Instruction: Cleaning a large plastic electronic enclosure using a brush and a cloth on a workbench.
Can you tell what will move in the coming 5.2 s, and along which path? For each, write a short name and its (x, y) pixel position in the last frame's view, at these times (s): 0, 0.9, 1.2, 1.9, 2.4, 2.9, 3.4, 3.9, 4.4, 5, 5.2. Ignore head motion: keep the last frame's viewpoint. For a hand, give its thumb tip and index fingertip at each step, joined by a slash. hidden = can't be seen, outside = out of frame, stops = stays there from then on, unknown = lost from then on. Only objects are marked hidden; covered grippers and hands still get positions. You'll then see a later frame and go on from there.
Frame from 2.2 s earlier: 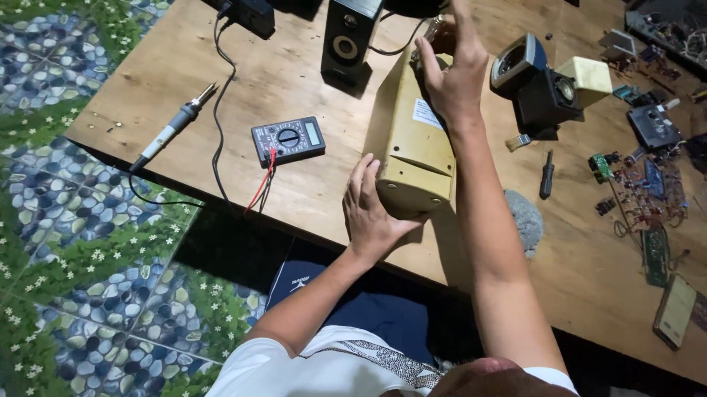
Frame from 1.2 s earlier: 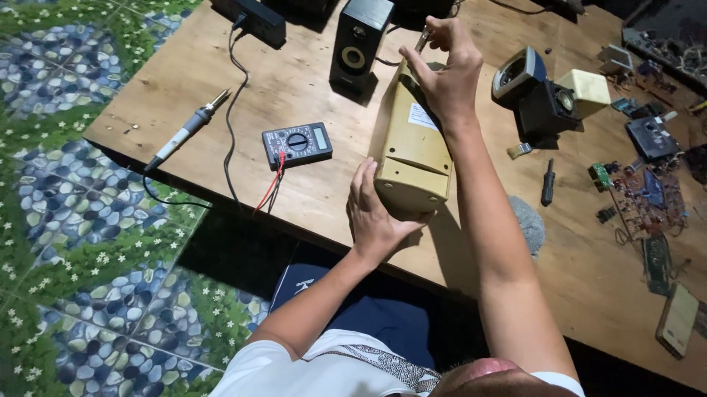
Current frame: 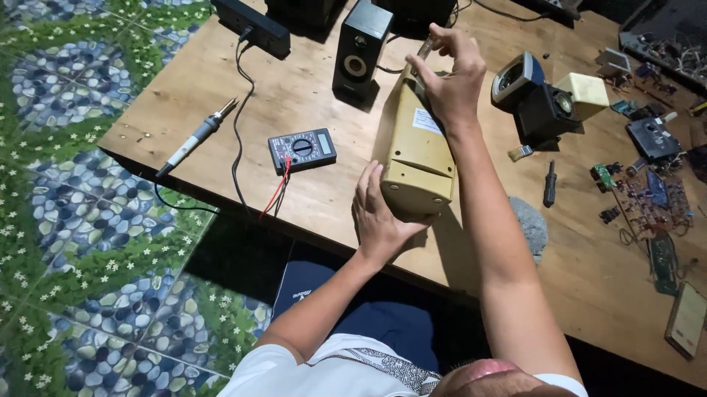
yellowed plastic speaker enclosure: (418, 144) (418, 144) (417, 144) (414, 139) (422, 133) stops
left hand: (435, 216)/(378, 166) (436, 216)/(378, 166) (436, 214)/(375, 167) (436, 211)/(373, 158) (437, 203)/(415, 156) (436, 206)/(414, 157) (438, 205)/(416, 161) (436, 205)/(413, 161) (438, 205)/(413, 163) (442, 200)/(426, 152) (452, 200)/(433, 146)
right hand: (409, 56)/(430, 28) (407, 57)/(425, 26) (417, 52)/(421, 27) (418, 57)/(413, 19) (422, 53)/(424, 12) (422, 52)/(430, 27) (424, 52)/(437, 29) (423, 51)/(429, 25) (421, 56)/(429, 25) (415, 57)/(419, 28) (414, 56)/(421, 31)

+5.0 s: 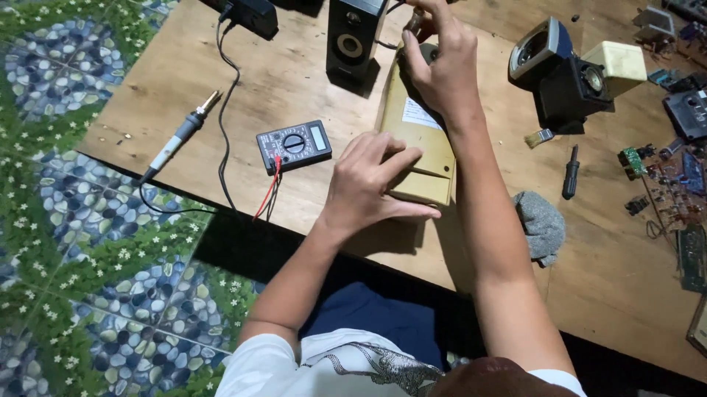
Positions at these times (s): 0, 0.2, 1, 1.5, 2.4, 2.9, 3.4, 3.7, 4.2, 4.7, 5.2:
left hand: (442, 205)/(421, 153) (452, 205)/(430, 144) (461, 202)/(444, 133) (457, 196)/(437, 133) stops
right hand: (408, 34)/outside (406, 33)/(412, 2) (412, 30)/outside (410, 25)/outside (409, 24)/outside (409, 23)/outside (410, 24)/(424, 1) (411, 21)/outside (409, 22)/outside (406, 25)/outside (406, 26)/outside

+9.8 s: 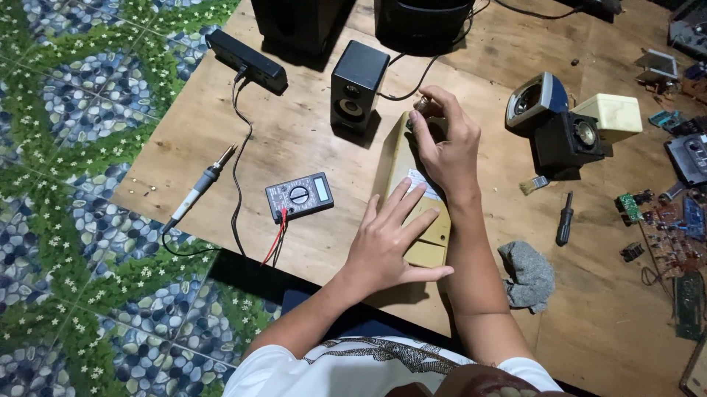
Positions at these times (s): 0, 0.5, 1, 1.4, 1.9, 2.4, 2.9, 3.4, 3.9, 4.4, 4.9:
left hand: (453, 267)/(437, 211) (453, 268)/(437, 210) (451, 268)/(436, 212) (452, 268)/(436, 210) (452, 268)/(436, 211) (451, 267)/(435, 210) (451, 268)/(435, 211) (452, 268)/(437, 210) (448, 269)/(435, 230) (442, 261)/(433, 261) (438, 261)/(433, 264)

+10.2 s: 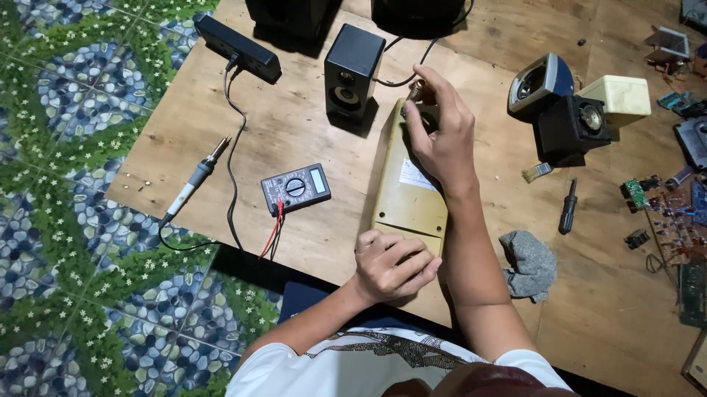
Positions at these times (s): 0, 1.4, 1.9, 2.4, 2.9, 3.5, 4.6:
clear-handled screwdriver: (416, 90) (416, 92) (415, 93) (415, 93) (416, 93) (416, 92) (419, 111)
left hand: (434, 250)/(429, 256) (435, 252)/(430, 255) (435, 252)/(429, 257) (434, 252)/(429, 257) (435, 252)/(429, 256) (434, 253)/(428, 257) (420, 254)/(418, 251)
right hand: (407, 105)/(417, 67) (402, 104)/(422, 64) (402, 106)/(418, 67) (402, 107)/(416, 68) (403, 106)/(418, 68) (406, 103)/(417, 64) (451, 99)/(473, 88)

